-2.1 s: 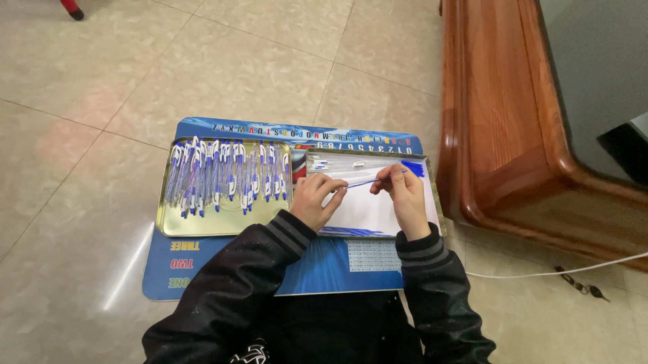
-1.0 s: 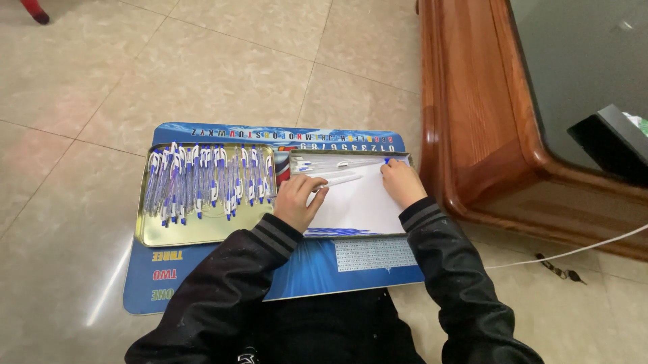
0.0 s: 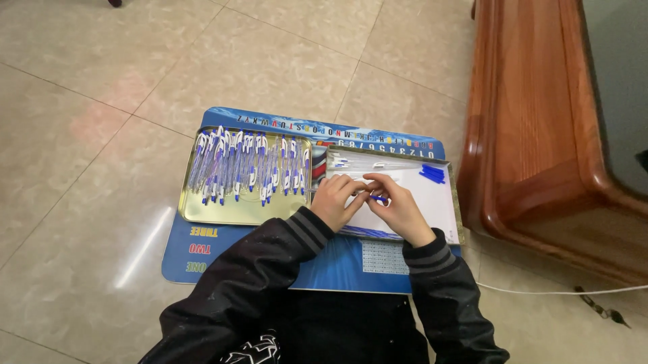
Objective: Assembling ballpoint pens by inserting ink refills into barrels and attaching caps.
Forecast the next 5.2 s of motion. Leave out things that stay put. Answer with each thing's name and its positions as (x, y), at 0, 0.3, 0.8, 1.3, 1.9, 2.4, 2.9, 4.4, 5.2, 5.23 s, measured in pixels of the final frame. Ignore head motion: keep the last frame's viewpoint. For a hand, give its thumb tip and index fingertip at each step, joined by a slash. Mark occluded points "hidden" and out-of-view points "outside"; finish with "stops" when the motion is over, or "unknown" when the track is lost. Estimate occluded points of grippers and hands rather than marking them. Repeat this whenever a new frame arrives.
clear pen barrel with white clip: (350, 194) (352, 194) (350, 193) (350, 190) (348, 189) (355, 189) (359, 189) (231, 144) hidden hidden
blue pen cap: (379, 199) (383, 186) (378, 187) (378, 188) (376, 187) (374, 186) hidden hidden hidden hidden
left hand: (368, 194)/(367, 188) (369, 198)/(367, 191) (367, 194)/(366, 188) (365, 191)/(364, 186) (365, 191)/(364, 184) (363, 191)/(367, 180) (363, 193)/(367, 180) (243, 143)/(236, 139) (342, 187)/(342, 184) (342, 188)/(342, 185)
right hand: (369, 201)/(364, 174) (373, 192)/(378, 175) (382, 186)/(379, 180) (379, 187)/(374, 181) (377, 187)/(376, 182) (378, 186)/(383, 174) (369, 195)/(367, 184) (426, 202)/(434, 178) (412, 240)/(416, 232) (412, 238)/(415, 232)

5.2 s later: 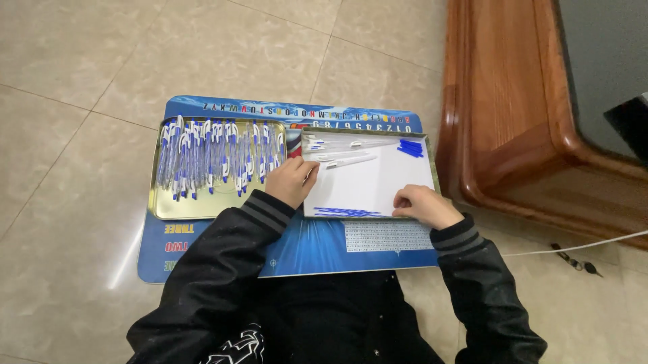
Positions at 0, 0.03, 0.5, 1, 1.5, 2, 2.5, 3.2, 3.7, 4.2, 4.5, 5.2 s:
clear pen barrel with white clip: (349, 162) (349, 162) (349, 162) (349, 162) (349, 162) (349, 163) (337, 157) (317, 164) (315, 166) (312, 175) (314, 182) (325, 183)
small metal pen spring: hidden hidden hidden hidden hidden hidden hidden hidden hidden (410, 182) (364, 179) (338, 177)
left hand: (318, 169)/(317, 166) (318, 170)/(317, 167) (319, 174)/(318, 170) (319, 172)/(318, 168) (319, 174)/(319, 170) (319, 173)/(319, 169) (318, 171)/(321, 162) (321, 168)/(323, 161) (323, 168)/(323, 162) (333, 181)/(330, 176) (330, 180)/(340, 166) (337, 183)/(337, 178)
right hand: (393, 216)/(396, 208) (392, 215)/(395, 208) (365, 211)/(365, 207) (386, 161)/(383, 152) (407, 154)/(408, 151) (359, 176)/(354, 167) (364, 175)/(356, 161) (417, 219)/(420, 214) (428, 213)/(424, 212) (416, 189)/(412, 180) (369, 177)/(371, 169) (341, 181)/(347, 175)

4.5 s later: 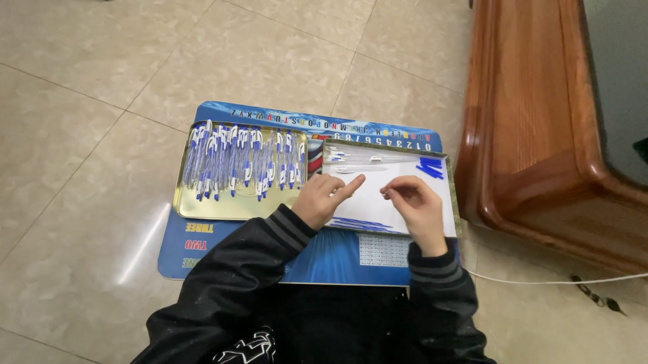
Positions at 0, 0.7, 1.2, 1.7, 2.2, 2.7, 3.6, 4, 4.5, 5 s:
small metal pen spring: (383, 192) (357, 189) (354, 188) hidden hidden hidden hidden hidden hidden hidden
thin blue ink refill: hidden hidden hidden hidden hidden hidden (360, 223) (370, 202) (367, 202) (376, 177)
left hand: (349, 191)/(360, 178) (355, 195)/(356, 189) (354, 194)/(353, 187) (352, 195)/(353, 188) (352, 196)/(351, 192) (350, 193)/(351, 187) (347, 197)/(350, 190) (350, 198)/(355, 191) (348, 192)/(346, 186) (349, 193)/(349, 186)
right hand: (387, 191)/(390, 183) (360, 193)/(367, 188) (355, 192)/(362, 189) (350, 192)/(360, 182) (348, 189)/(357, 182) (350, 190)/(351, 189) (362, 226)/(365, 223) (363, 204)/(357, 195) (371, 201)/(358, 200) (392, 176)/(381, 174)

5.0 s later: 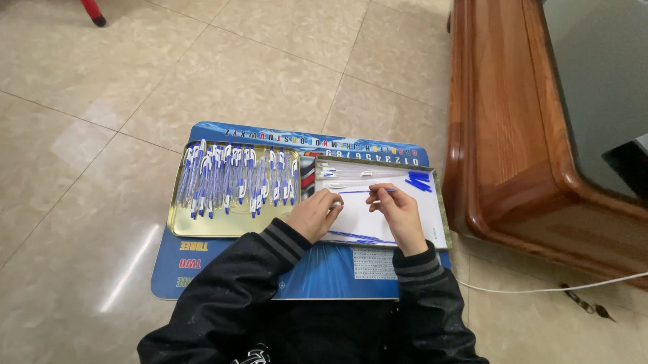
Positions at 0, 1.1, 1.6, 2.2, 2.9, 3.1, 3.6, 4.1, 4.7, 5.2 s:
blue pen cap: hidden hidden hidden hidden hidden (409, 182) (364, 208) (358, 198) (352, 201) (352, 201)
right hand: (381, 190)/(372, 188) (355, 200)/(352, 192) (366, 194)/(360, 189) (359, 193)/(354, 188) (412, 184)/(412, 186) (410, 183)/(412, 181) (351, 210)/(353, 200) (359, 198)/(351, 194) (352, 202)/(350, 196) (347, 203)/(345, 197)

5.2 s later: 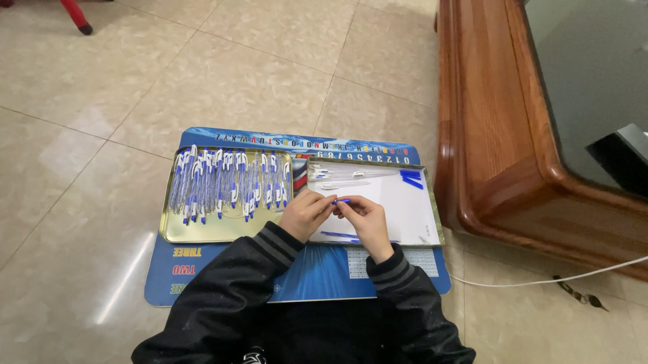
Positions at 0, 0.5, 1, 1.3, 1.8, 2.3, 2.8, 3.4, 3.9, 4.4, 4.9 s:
clear pen barrel with white clip: (326, 204) (326, 203) (332, 199) (329, 196) (328, 201) (328, 206) (257, 159) hidden hidden hidden hidden
left hand: (332, 206)/(336, 198) (331, 206)/(336, 194) (329, 203)/(334, 190) (325, 199)/(326, 191) (333, 204)/(330, 196) (338, 210)/(335, 203) (258, 165)/(257, 160) (245, 189)/(237, 181) (326, 194)/(326, 191) (327, 200)/(326, 198) (327, 201)/(326, 198)
right hand: (339, 204)/(337, 197) (343, 199)/(342, 196) (348, 195)/(345, 196) (345, 202)/(343, 192) (361, 191)/(364, 167) (352, 195)/(359, 166) (368, 186)/(377, 165) (387, 197)/(387, 182) (383, 239)/(383, 234) (345, 242)/(349, 237) (389, 189)/(389, 177)

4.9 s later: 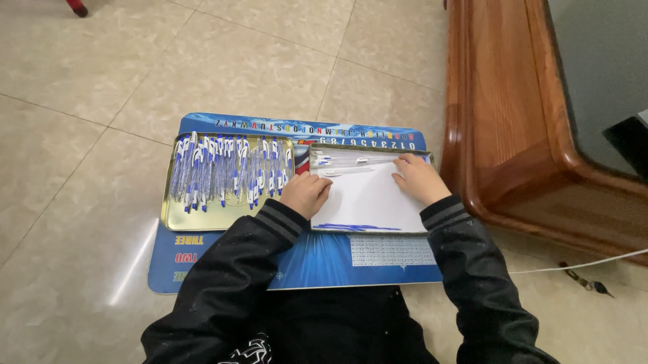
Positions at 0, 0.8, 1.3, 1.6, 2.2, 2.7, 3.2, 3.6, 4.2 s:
clear pen barrel with white clip: (349, 172) (349, 172) (344, 172) (342, 178) (381, 170) stops
left hand: (330, 187)/(329, 184) (330, 188)/(329, 185) (330, 187)/(330, 184) (335, 182)/(336, 165) (322, 174)/(325, 162) (323, 175)/(326, 164) stops
right hand: (394, 175)/(394, 162) (357, 168)/(358, 170) (356, 170)/(358, 169) (349, 182)/(347, 176) (407, 175)/(407, 172) (392, 217)/(402, 214) (391, 212)/(394, 209) (340, 222)/(340, 215) (327, 230)/(329, 227)

